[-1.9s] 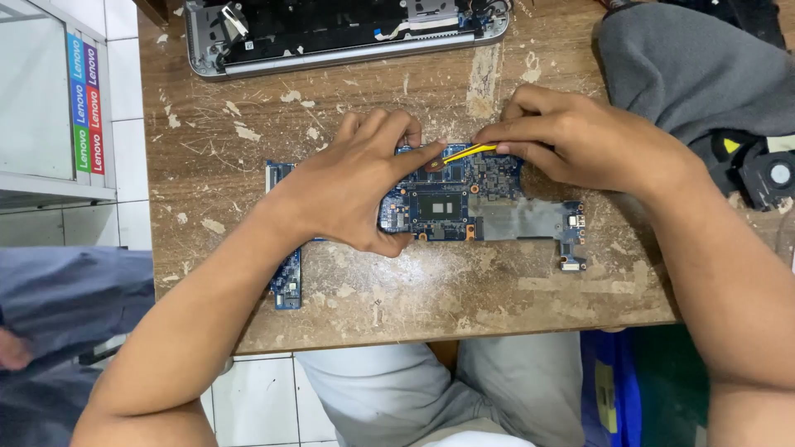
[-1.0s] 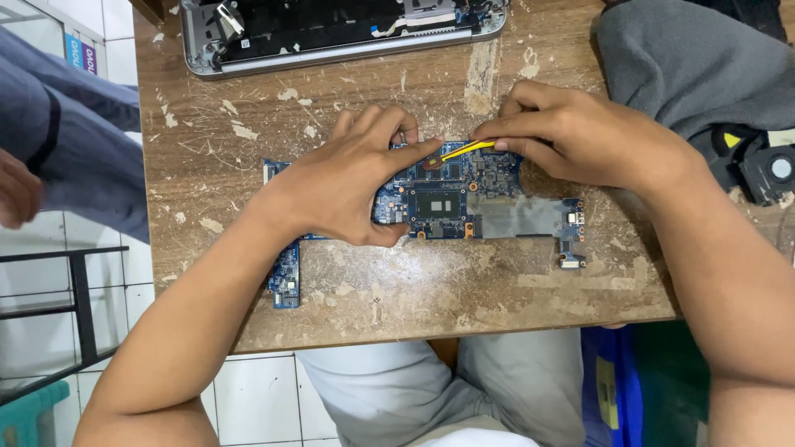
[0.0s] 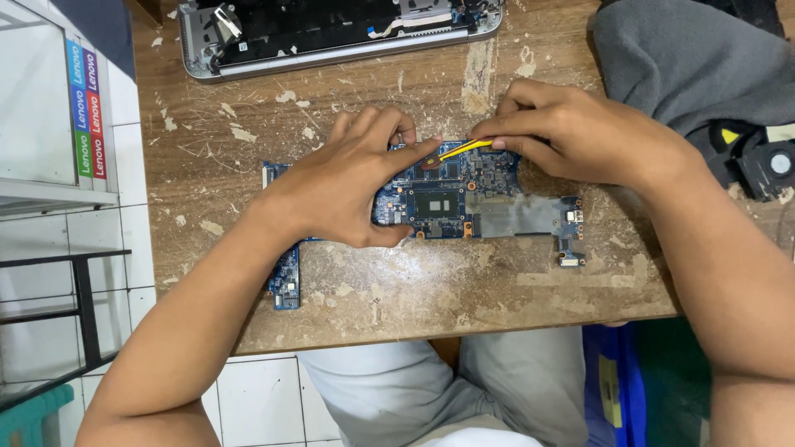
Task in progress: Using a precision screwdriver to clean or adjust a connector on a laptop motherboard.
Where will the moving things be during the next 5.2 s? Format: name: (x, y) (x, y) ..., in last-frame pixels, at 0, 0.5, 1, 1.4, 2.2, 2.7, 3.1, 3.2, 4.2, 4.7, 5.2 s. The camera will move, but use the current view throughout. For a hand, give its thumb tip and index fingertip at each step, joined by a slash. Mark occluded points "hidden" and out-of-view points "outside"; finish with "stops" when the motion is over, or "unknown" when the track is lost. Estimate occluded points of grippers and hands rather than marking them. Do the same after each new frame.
yellow tweezers with a small brown pad at the tip: (470, 145) (471, 146) (471, 146) (472, 145) (471, 146) (471, 145) (472, 146) (472, 146) (475, 146) (476, 145) (492, 153)
left hand: (411, 240)/(440, 142) (420, 244)/(427, 144) (417, 243)/(424, 148) (412, 241)/(427, 148) (416, 243)/(427, 147) (414, 245)/(427, 148) (418, 242)/(426, 149) (418, 242)/(425, 150) (415, 237)/(432, 152) stops
right hand: (502, 144)/(471, 132) (501, 145)/(471, 134) (502, 144)/(471, 135) (502, 143)/(471, 133) (501, 144)/(470, 134) (501, 143)/(472, 134) (501, 145)/(470, 133) (502, 145)/(472, 133) (502, 146)/(474, 132) (502, 145)/(473, 134) (514, 157)/(483, 145)

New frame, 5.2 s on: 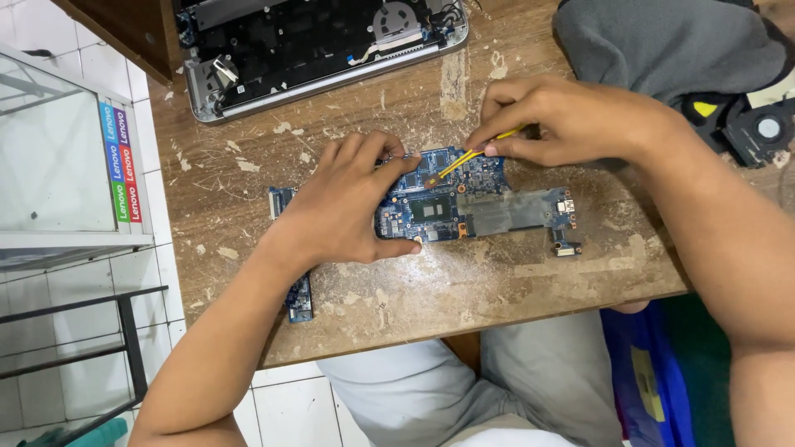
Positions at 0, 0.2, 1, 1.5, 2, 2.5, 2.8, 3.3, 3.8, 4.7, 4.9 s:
yellow tweezers with a small brown pad at the tip: (472, 154) (487, 155) (432, 169) (450, 169) (490, 162) (462, 165) (449, 165) (477, 153) (443, 163) (447, 156) (459, 143)
left hand: (414, 256)/(416, 157) (413, 257)/(415, 158) (414, 257)/(410, 168) (416, 257)/(407, 171) (414, 253)/(416, 158) (416, 254)/(417, 159) (415, 252)/(416, 159) (419, 248)/(418, 147) (427, 250)/(417, 150) stops
right hand: (492, 155)/(463, 147) (501, 160)/(480, 153) (447, 164)/(443, 165) (459, 171)/(458, 170) (501, 162)/(497, 162) (467, 167)/(468, 160) (453, 175)/(450, 157) (484, 150)/(487, 149) (448, 161)/(455, 159) (448, 150)/(466, 144) (460, 136)/(478, 129)

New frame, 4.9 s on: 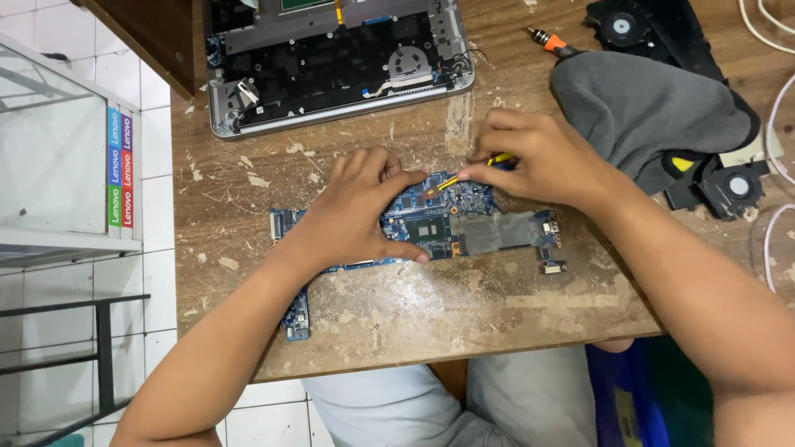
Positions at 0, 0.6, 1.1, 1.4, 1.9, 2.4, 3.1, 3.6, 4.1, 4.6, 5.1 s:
yellow tweezers with a small brown pad at the tip: (462, 176) (458, 188) (447, 183) (462, 180) (425, 197) (418, 194) (417, 207) (416, 199) (416, 181) (444, 171) (483, 155)
left hand: (427, 269)/(422, 179) (424, 268)/(424, 178) (425, 266)/(428, 175) (428, 263)/(425, 175) (427, 264)/(424, 177) (428, 263)/(421, 178) (428, 263)/(421, 174) (429, 262)/(423, 174) (430, 264)/(415, 160) (430, 265)/(413, 148) (433, 266)/(416, 150)
right hand: (463, 170)/(480, 165) (460, 194)/(487, 178) (448, 190)/(467, 173) (467, 185)/(481, 168) (428, 203)/(441, 187) (419, 196)/(439, 181) (418, 211)/(448, 206) (415, 202)/(450, 196) (418, 186)/(444, 176) (442, 176)/(460, 165) (482, 159)/(517, 152)

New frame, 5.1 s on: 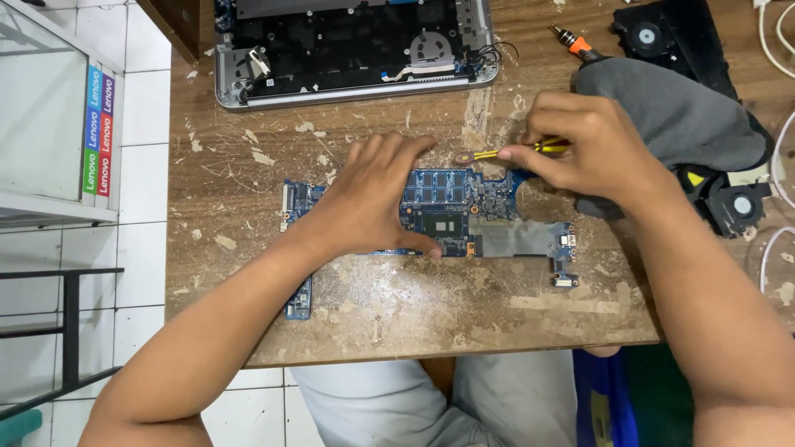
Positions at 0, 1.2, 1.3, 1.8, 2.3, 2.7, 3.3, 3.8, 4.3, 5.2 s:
yellow tweezers with a small brown pad at the tip: (503, 153) (443, 164) (444, 161) (431, 179) (433, 189) (446, 202) (494, 183) (490, 180) (458, 179) (489, 160)
left hand: (444, 262)/(435, 141) (435, 262)/(427, 137) (435, 261)/(427, 137) (434, 260)/(427, 139) (436, 262)/(427, 140) (434, 262)/(432, 164) (440, 255)/(442, 166) stops
right hand: (502, 156)/(538, 152) (445, 163)/(468, 163) (448, 162)/(473, 164) (436, 177)/(461, 179) (438, 193)/(461, 197) (454, 205)/(472, 206) (495, 189)/(524, 175) (490, 187)/(514, 170) (454, 185)/(485, 168) (485, 163)/(515, 158)

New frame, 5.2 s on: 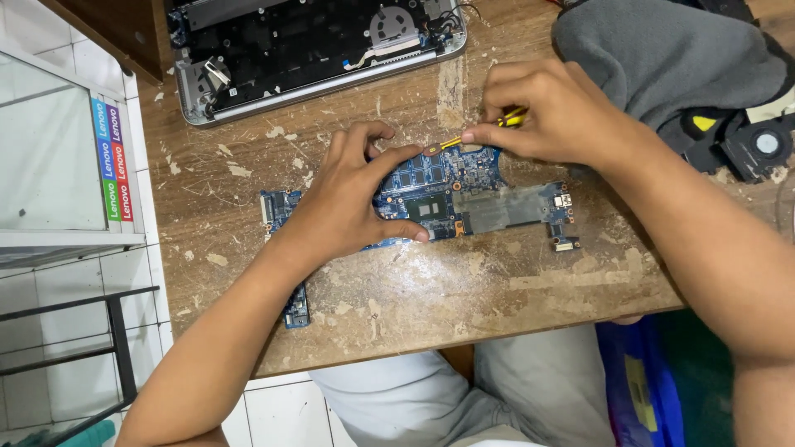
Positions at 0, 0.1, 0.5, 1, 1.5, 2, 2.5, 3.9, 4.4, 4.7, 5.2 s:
yellow tweezers with a small brown pad at the tip: (470, 137) (470, 138) (479, 161) (477, 155) (466, 140) (465, 153) (460, 145) (464, 160) (457, 141) (452, 142) (445, 166)
right hand: (465, 140)/(497, 129) (467, 144)/(503, 134) (478, 167)/(510, 151) (474, 160)/(507, 144) (462, 144)/(494, 131) (461, 157)/(491, 143) (458, 148)/(490, 135) (464, 163)/(492, 150) (456, 138)/(490, 124) (450, 142)/(485, 132) (443, 170)/(462, 153)

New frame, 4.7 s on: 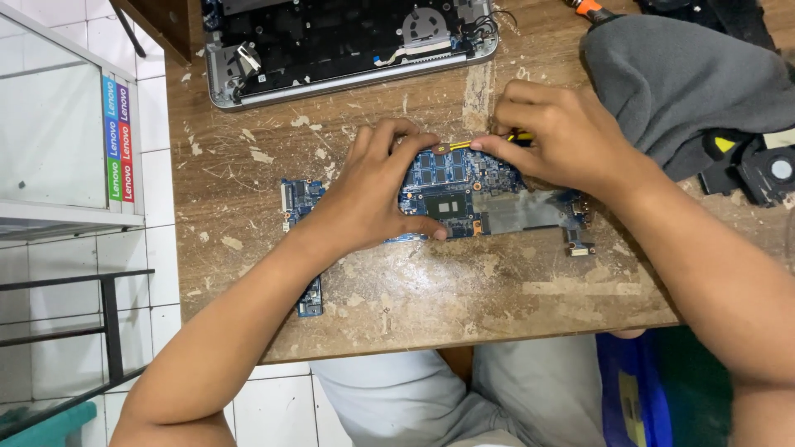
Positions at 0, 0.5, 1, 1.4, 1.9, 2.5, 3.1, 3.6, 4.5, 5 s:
yellow tweezers with a small brown pad at the tip: (478, 144) (469, 167) (461, 176) (454, 150) (445, 154) (441, 170) (479, 171) (504, 157) (485, 149) (490, 175)
left hand: (447, 244)/(439, 139) (448, 243)/(439, 138) (449, 244)/(438, 137) (448, 246)/(437, 138) (448, 245)/(437, 133) (447, 243)/(435, 134) (446, 244)/(441, 147) (448, 243)/(445, 154) (447, 244)/(440, 139) (449, 245)/(447, 154)
right hand: (477, 143)/(511, 136) (468, 171)/(487, 156) (458, 182)/(489, 170) (451, 153)/(485, 145) (440, 157)/(471, 147) (441, 172)/(466, 158) (477, 176)/(506, 161) (508, 158)/(535, 141) (482, 153)/(512, 142) (489, 181)/(522, 165)

